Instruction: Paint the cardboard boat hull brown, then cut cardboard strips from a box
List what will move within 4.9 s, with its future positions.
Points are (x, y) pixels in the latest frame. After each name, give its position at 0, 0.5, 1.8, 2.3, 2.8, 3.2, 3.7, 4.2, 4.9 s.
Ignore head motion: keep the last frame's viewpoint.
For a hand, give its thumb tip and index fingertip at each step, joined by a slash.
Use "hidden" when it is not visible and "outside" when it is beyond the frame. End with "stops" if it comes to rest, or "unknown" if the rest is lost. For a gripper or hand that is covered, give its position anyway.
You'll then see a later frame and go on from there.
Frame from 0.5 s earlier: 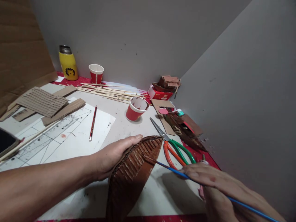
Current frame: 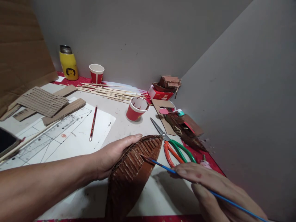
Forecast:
blue paintbrush: (197, 184) hidden (194, 188) (191, 187) (194, 187) (197, 189) (195, 185) (201, 188) (201, 188)
left hand: (144, 135)/(155, 150) (147, 138)/(157, 147) stops

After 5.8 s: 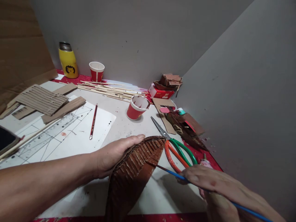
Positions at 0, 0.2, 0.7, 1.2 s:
blue paintbrush: (203, 188) (192, 186) stops
right hand: (208, 190)/(188, 182) (191, 188)/(175, 182) (193, 192)/(177, 184) (194, 194)/(179, 185)

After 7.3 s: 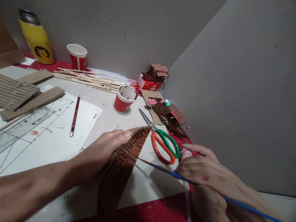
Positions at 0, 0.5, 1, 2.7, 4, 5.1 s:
brown cardboard boat hull: (119, 173) (119, 171) (120, 174) (119, 169) (116, 168) (103, 160)
blue paintbrush: hidden (202, 188) (180, 192) (180, 195) (200, 167) (202, 149)
left hand: (135, 131)/(141, 142) (135, 131)/(140, 144) (136, 132)/(139, 144) (132, 126)/(139, 133) (129, 122)/(138, 131) (119, 121)/(133, 136)

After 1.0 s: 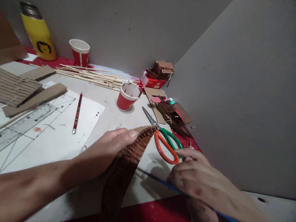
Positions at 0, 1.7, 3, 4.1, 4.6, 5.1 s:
brown cardboard boat hull: (123, 173) (122, 168) (119, 167) (106, 158) (109, 162) (109, 162)
blue paintbrush: (187, 194) (186, 197) (209, 169) (211, 150) (227, 156) (237, 161)
left hand: (140, 130)/(143, 143) (136, 124)/(143, 132) (133, 120)/(142, 129) (123, 118)/(137, 134) (129, 122)/(139, 135) (124, 123)/(135, 137)
right hand: (178, 187)/(172, 188) (172, 184)/(166, 190) (186, 160)/(183, 156) (207, 146)/(192, 146) (204, 148)/(207, 144) (207, 151)/(220, 149)

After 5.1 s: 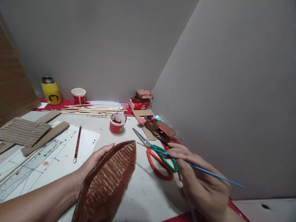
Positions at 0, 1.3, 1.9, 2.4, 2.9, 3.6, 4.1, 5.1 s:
brown cardboard boat hull: (106, 183) (110, 183) (108, 185) (111, 190) (110, 190) (112, 190) stops
blue paintbrush: (187, 164) (162, 179) (153, 195) (139, 205) (139, 198) (146, 202) (142, 189) (152, 171)
left hand: (116, 147)/(125, 157) (116, 147)/(127, 157) (117, 146)/(125, 158) (118, 149)/(129, 164) (118, 148)/(129, 164) (118, 146)/(129, 170) (118, 148)/(132, 170) (116, 146)/(133, 171)
right hand: (174, 160)/(173, 157) (156, 175)/(144, 169) (156, 198)/(141, 188) outside/(129, 202) (147, 207)/(128, 192) (155, 209)/(144, 204) (151, 195)/(139, 188) (157, 178)/(150, 173)

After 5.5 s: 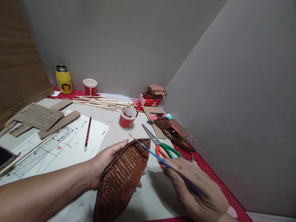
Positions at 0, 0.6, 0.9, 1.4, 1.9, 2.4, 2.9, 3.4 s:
brown cardboard boat hull: (121, 178) (119, 179) (120, 182) (119, 182) (119, 182) (119, 182) stops
blue paintbrush: (166, 165) (170, 187) (157, 184) (160, 184) (160, 186) (160, 195) (153, 194) (155, 191)
right hand: (174, 174)/(166, 167) (179, 192)/(167, 185) (168, 186)/(156, 182) (171, 189)/(160, 184) (166, 187)/(156, 187) (171, 199)/(156, 193) (161, 195)/(149, 190) (163, 195)/(150, 188)

